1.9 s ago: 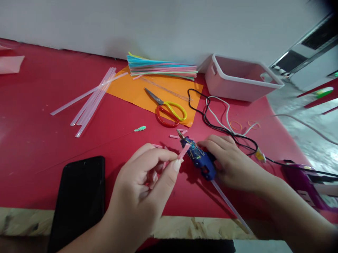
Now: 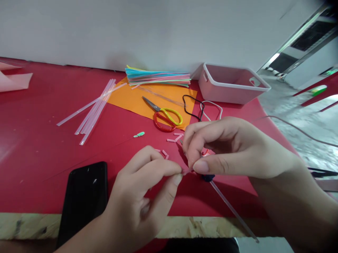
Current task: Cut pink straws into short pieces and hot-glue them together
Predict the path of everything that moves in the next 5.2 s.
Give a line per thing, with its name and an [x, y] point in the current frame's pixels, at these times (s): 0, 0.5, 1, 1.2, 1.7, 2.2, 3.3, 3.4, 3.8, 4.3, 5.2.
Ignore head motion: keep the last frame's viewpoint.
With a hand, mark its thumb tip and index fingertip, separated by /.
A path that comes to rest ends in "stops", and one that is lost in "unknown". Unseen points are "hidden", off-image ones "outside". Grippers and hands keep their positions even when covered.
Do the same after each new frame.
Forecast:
blue hot glue gun: [207, 176] [207, 176] [207, 176] [207, 176] [207, 176] [207, 176] [207, 176] [207, 176] [207, 176] [207, 176] [200, 158]
short pink straw piece: [187, 171] [190, 174] [185, 162] [180, 155] [179, 164] [180, 165] [177, 160] [174, 156] [172, 157] [176, 160] [164, 146]
left hand: [167, 173]/[181, 178] [169, 175]/[183, 181] [169, 170]/[178, 175] [168, 165]/[176, 170] [170, 169]/[178, 169] [172, 169]/[177, 172] [174, 165]/[177, 171] [172, 161]/[173, 168] [173, 161]/[172, 166] [174, 163]/[171, 172] [163, 152]/[157, 167]
right hand: [190, 172]/[197, 173] [193, 169]/[198, 174] [184, 147]/[186, 159] [184, 133]/[180, 148] [176, 165]/[186, 164] [179, 168]/[185, 167] [174, 151]/[179, 161] [176, 138]/[178, 153] [167, 151]/[174, 160] [176, 153]/[174, 158] [212, 165]/[201, 155]

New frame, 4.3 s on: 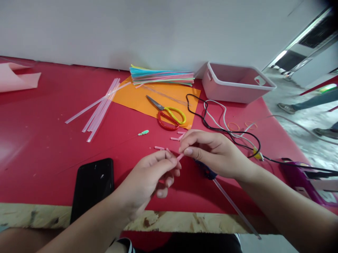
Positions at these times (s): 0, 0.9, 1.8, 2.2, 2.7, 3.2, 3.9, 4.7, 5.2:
blue hot glue gun: [206, 169] [203, 156] [230, 182] [229, 181] [235, 178] [226, 181] [222, 180] [223, 182] [227, 180]
short pink straw piece: [180, 157] [169, 143] [186, 156] [186, 157] [183, 158] [184, 160] [183, 161] [182, 161] [184, 158]
left hand: [178, 159]/[176, 169] [168, 149]/[162, 163] [182, 162]/[182, 172] [182, 164]/[180, 173] [179, 164]/[177, 174] [180, 165]/[175, 176] [180, 165]/[173, 176] [180, 166]/[174, 177] [184, 165]/[182, 175]
right hand: [181, 150]/[179, 154] [215, 163]/[204, 153] [219, 179]/[211, 172] [218, 174]/[212, 171] [220, 168]/[214, 166] [215, 175]/[209, 171] [213, 174]/[207, 170] [217, 174]/[211, 171] [217, 172]/[210, 170]

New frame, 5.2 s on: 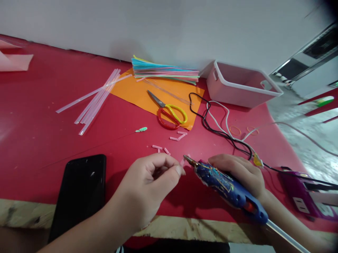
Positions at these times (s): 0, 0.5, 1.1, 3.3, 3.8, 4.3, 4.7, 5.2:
blue hot glue gun: [227, 187] [229, 188] [229, 188] [248, 180] [231, 186] [238, 182] [239, 179] [239, 188]
short pink straw piece: [184, 161] [183, 163] [184, 163] [187, 157] [185, 155] [187, 158] [191, 161] [191, 160]
left hand: [184, 169]/[181, 180] [182, 170]/[179, 183] [181, 170]/[179, 183] [185, 167]/[183, 170] [178, 165]/[180, 171] [177, 166]/[181, 171] stops
right hand: [217, 178]/[210, 175] [217, 177]/[210, 173] [217, 178]/[209, 175] [210, 182]/[211, 177] [208, 187]/[203, 180] [212, 175]/[210, 178] [210, 172]/[205, 173] [215, 182]/[210, 182]

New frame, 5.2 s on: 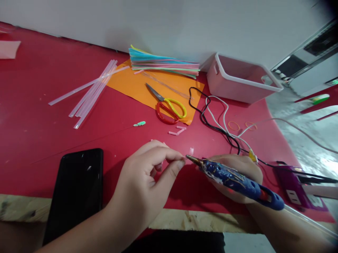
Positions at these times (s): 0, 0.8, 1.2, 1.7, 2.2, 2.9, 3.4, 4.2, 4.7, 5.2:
blue hot glue gun: [237, 181] [241, 177] [240, 184] [240, 179] [243, 179] [243, 175] [240, 186] [239, 179] [204, 160] [213, 168]
short pink straw piece: [190, 154] [190, 157] [190, 157] [190, 158] [190, 155] [191, 158] [189, 158] [190, 159] [185, 147] [193, 159]
left hand: [177, 160]/[182, 165] [176, 160]/[182, 167] [176, 162]/[183, 168] [179, 162]/[183, 170] [183, 164]/[183, 173] [179, 165]/[182, 173] [175, 163]/[179, 170] [176, 162]/[183, 171] [174, 156]/[178, 160] [177, 162]/[183, 167]
right hand: [213, 176]/[209, 176] [212, 171]/[210, 173] [213, 176]/[208, 173] [213, 173]/[211, 173] [215, 174]/[212, 172] [211, 171]/[209, 167] [213, 179]/[208, 174] [212, 172]/[209, 171] [219, 169]/[200, 157] [225, 157]/[217, 148]

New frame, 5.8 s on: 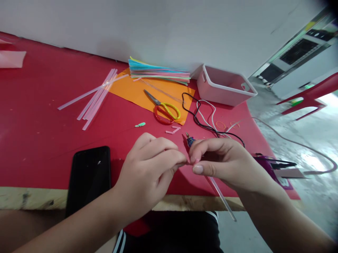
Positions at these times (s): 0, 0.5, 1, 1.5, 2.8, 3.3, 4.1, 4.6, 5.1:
short pink straw piece: [192, 163] [193, 170] [193, 168] [189, 156] hidden hidden hidden hidden hidden
short pink straw piece: [170, 132] [170, 132] [170, 132] [170, 132] [170, 132] [167, 133] [171, 144] [178, 143] [177, 150]
left hand: [175, 158]/[185, 165] [179, 168]/[186, 177] [174, 162]/[187, 171] [181, 159]/[183, 164] unknown
right hand: [190, 173]/[193, 166] [196, 165]/[197, 171] [204, 131]/[211, 145] [193, 150]/[187, 149] [175, 129]/[172, 130] [169, 133]/[165, 132] [173, 142]/[173, 143] [181, 142]/[182, 143] [192, 143]/[200, 154]

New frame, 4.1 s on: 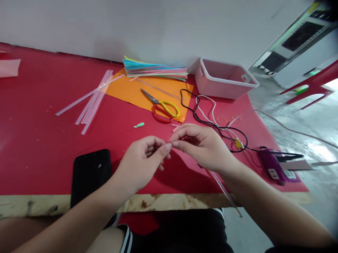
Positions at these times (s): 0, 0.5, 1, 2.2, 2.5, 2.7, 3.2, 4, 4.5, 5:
blue hot glue gun: [204, 155] [204, 155] [204, 155] [201, 150] [200, 148] [221, 134] [218, 156] [211, 158] stops
short pink straw piece: [170, 144] [176, 143] [177, 149] [168, 141] [165, 139] [164, 137] [172, 138] [175, 141] stops
left hand: [175, 145]/[168, 152] [179, 147]/[171, 150] [174, 153]/[166, 148] [171, 143]/[168, 148] [170, 144]/[167, 149] [169, 141]/[167, 149] [174, 143]/[170, 147] [175, 147]/[174, 150] stops
right hand: [172, 141]/[172, 143] [180, 141]/[181, 142] [191, 141]/[200, 152] [226, 154]/[215, 145] [216, 150]/[206, 141] [214, 140]/[214, 133] [202, 157]/[202, 152] [199, 159]/[197, 153] [200, 158]/[199, 153] [200, 156]/[199, 151]

